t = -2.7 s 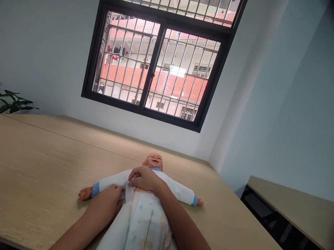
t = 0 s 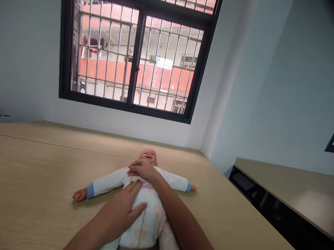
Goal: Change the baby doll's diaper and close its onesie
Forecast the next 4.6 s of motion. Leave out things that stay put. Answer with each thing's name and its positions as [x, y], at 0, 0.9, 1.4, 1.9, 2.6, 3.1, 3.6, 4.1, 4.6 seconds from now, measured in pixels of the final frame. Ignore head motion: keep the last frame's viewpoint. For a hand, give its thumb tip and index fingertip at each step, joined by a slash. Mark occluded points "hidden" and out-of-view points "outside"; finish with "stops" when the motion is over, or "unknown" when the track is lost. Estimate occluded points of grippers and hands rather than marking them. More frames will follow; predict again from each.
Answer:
white patterned diaper: [145, 214] [142, 211] [139, 216] [138, 216] [135, 216] [135, 215] [137, 213] [136, 213] [134, 212]
left hand: [144, 203]/[143, 184] [136, 207]/[139, 185] [124, 231]/[128, 206] [110, 239]/[121, 212] [137, 203]/[136, 186] [135, 205]/[135, 186] [135, 206]/[137, 187] [131, 206]/[137, 187] [124, 206]/[126, 185]
right hand: [130, 169]/[130, 170] [144, 214]/[151, 194] [161, 205]/[158, 199] [166, 220]/[164, 216] [147, 204]/[152, 197] unknown

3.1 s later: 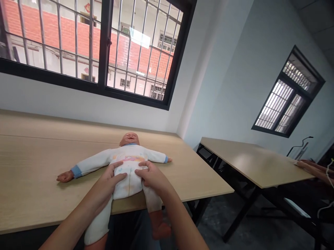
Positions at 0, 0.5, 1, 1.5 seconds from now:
left hand: [130, 169]/[126, 160] [129, 170]/[127, 160] [126, 171]/[127, 160] [121, 171]/[117, 160]

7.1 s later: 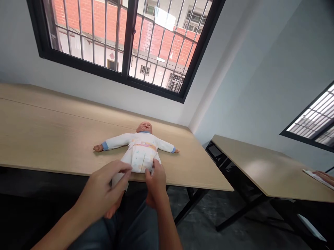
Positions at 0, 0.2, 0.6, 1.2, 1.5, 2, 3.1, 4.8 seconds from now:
left hand: [131, 167]/[132, 164] [136, 159]/[135, 151] [137, 165]/[137, 153] [138, 164]/[137, 152] [138, 164]/[137, 152] [138, 164]/[136, 153] [136, 164]/[136, 154] [113, 148]/[114, 148]
right hand: [149, 169]/[151, 161] [149, 169]/[151, 162] [150, 167]/[151, 164] [150, 164]/[150, 166] [151, 164]/[151, 167] [151, 165]/[152, 168] [159, 148]/[157, 151] [163, 154]/[164, 152]

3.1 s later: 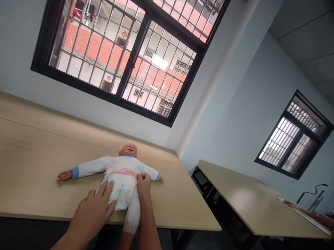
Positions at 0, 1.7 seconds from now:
left hand: [111, 196]/[113, 182] [86, 175]/[87, 175]
right hand: [142, 175]/[139, 179] [146, 182]/[147, 180]

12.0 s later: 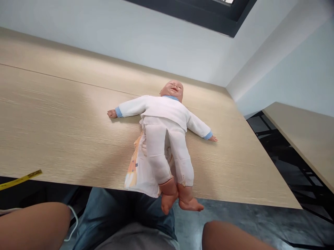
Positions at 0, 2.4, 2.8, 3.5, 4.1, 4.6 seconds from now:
white patterned diaper: [142, 167] [142, 167] [142, 167] [150, 166] [147, 168] [154, 140]

